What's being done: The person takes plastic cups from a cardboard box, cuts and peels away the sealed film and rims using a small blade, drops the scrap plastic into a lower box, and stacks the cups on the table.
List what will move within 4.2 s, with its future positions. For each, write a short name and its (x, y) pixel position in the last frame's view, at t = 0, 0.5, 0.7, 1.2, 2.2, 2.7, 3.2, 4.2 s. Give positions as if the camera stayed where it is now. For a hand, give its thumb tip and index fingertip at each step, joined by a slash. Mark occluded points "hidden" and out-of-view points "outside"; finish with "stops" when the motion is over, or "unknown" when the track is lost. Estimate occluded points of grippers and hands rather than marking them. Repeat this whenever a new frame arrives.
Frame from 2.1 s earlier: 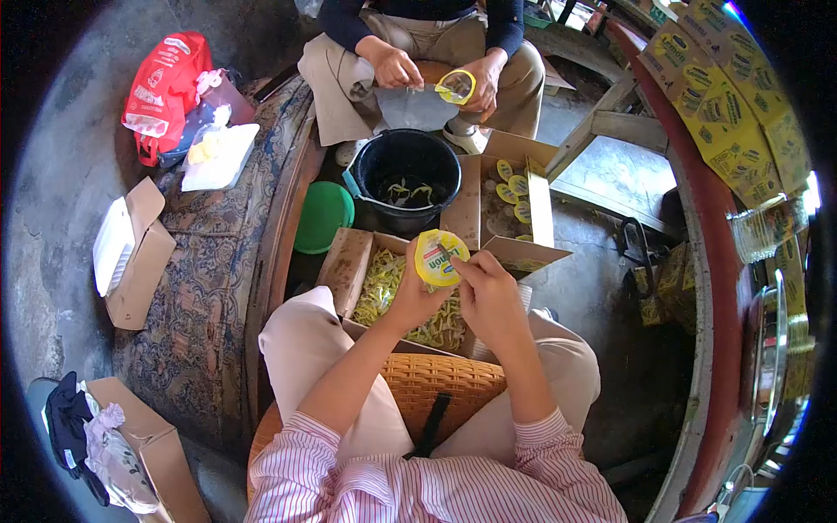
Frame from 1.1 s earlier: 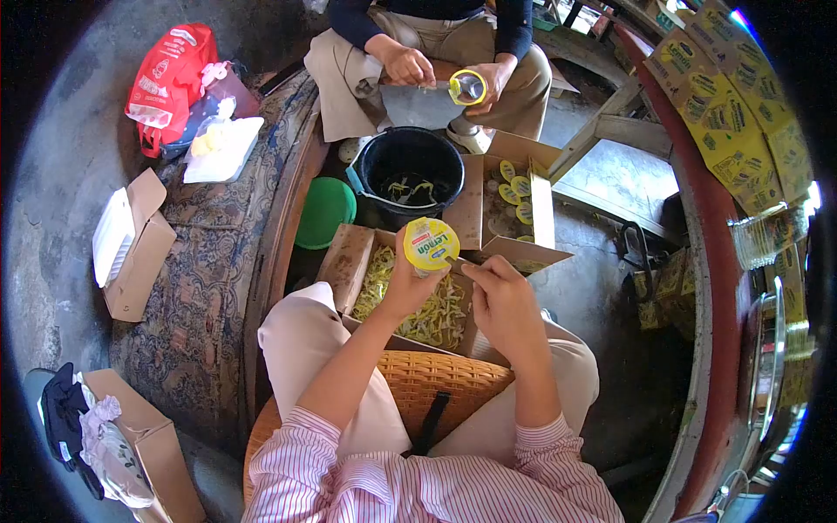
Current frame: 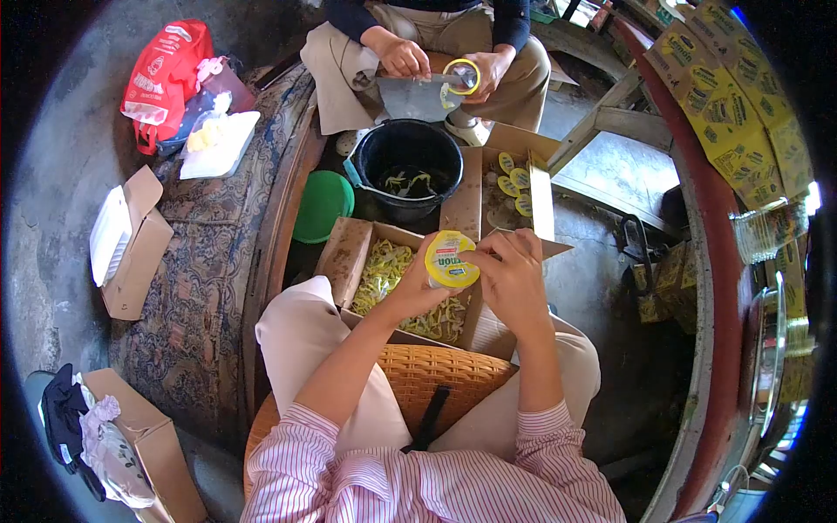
plastic cup with yellow film lid: (452, 260) (453, 261) (452, 261) (452, 260) (451, 259) (447, 254) (434, 242) (404, 180)
small knife with white handle: (463, 258) (462, 260) (463, 258) (463, 259) (465, 258) (512, 257) (529, 253) (548, 261)
left hand: (457, 290)/(454, 237) (457, 289)/(457, 241) (456, 289)/(456, 240) (455, 289)/(456, 239) (458, 289)/(453, 238) (459, 283)/(449, 230) (448, 268)/(430, 218) (419, 186)/(398, 172)
right hand: (484, 267)/(468, 258) (485, 269)/(465, 259) (488, 269)/(469, 258) (484, 269)/(467, 261) (488, 265)/(472, 257) (518, 256)/(502, 248) (527, 247)/(519, 239) (540, 247)/(534, 241)

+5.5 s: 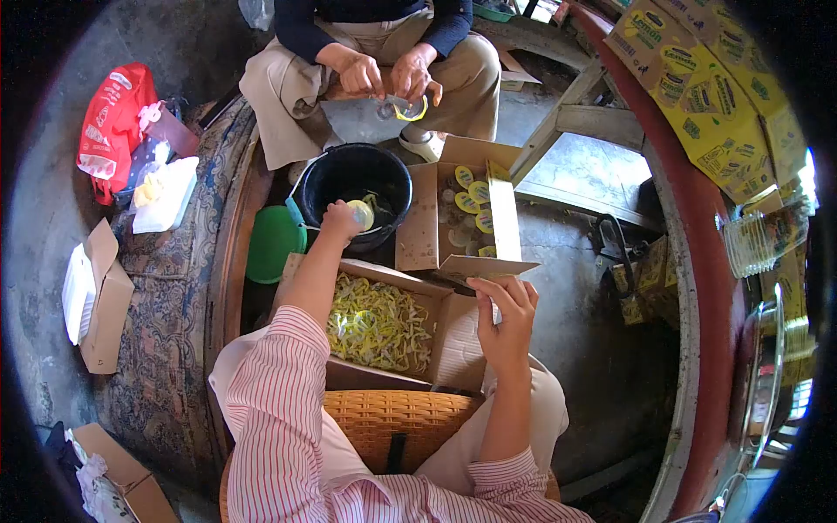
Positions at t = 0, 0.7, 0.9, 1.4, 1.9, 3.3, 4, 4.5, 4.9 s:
plastic cup with yellow film lid: (358, 216) (363, 218) (363, 219) (359, 215) (353, 218) (345, 302) (369, 313) (379, 318) (378, 322)
small knife with white handle: (494, 309) (498, 310) (498, 311) (497, 309) (498, 309) (414, 330) (417, 321) (423, 323) (426, 318)
left hand: (364, 229)/(340, 208) (361, 234)/(349, 210) (361, 234)/(349, 211) (355, 221)/(343, 203) (353, 222)/(342, 204) (374, 328)/(362, 297) (398, 336)/(401, 317) (404, 340)/(404, 319) (405, 350)/(405, 318)
right hand: (485, 296)/(475, 285) (487, 297)/(478, 285) (487, 297)/(479, 284) (487, 297)/(478, 285) (489, 295)/(481, 281) (412, 335)/(420, 328) (415, 330)/(423, 323) (423, 329)/(427, 323) (427, 326)/(434, 320)

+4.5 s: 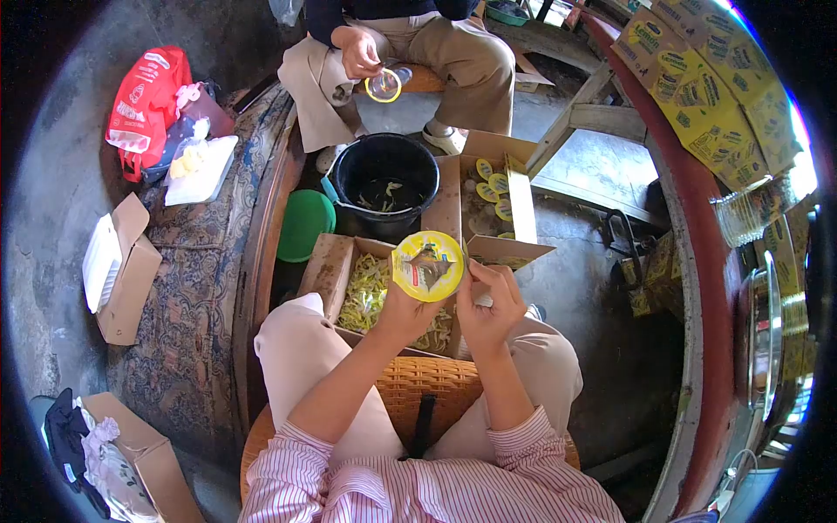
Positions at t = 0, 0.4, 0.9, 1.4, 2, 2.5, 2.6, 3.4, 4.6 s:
left hand: (449, 286)/(450, 266) (450, 294)/(451, 265) (440, 286)/(441, 258) (448, 287)/(449, 263) (448, 287)/(445, 258) (444, 292)/(445, 270) (444, 290)/(445, 268) (447, 295)/(447, 268) (450, 306)/(447, 268)

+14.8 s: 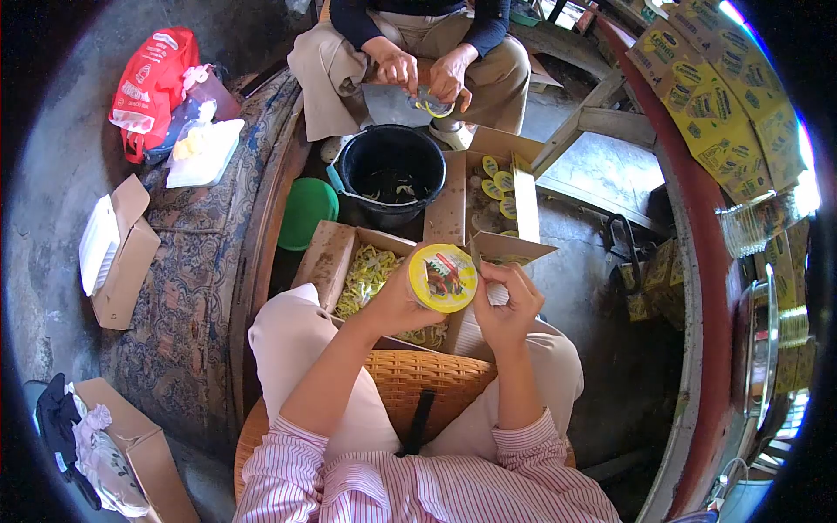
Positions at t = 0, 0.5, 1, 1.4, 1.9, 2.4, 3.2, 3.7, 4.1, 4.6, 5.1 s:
plastic cup with yellow film lid: (442, 277) (434, 284) (439, 281) (436, 259) (431, 250) (437, 253) (440, 261) (444, 269) (439, 267) (433, 269) (428, 270)
left hand: (447, 314)/(449, 258) (448, 323)/(442, 257) (453, 315)/(443, 254) (448, 297)/(437, 241) (449, 281)/(429, 230) (452, 283)/(432, 230) (452, 294)/(437, 236) (455, 301)/(444, 244) (456, 301)/(445, 243) (453, 305)/(441, 247) (453, 304)/(437, 247)

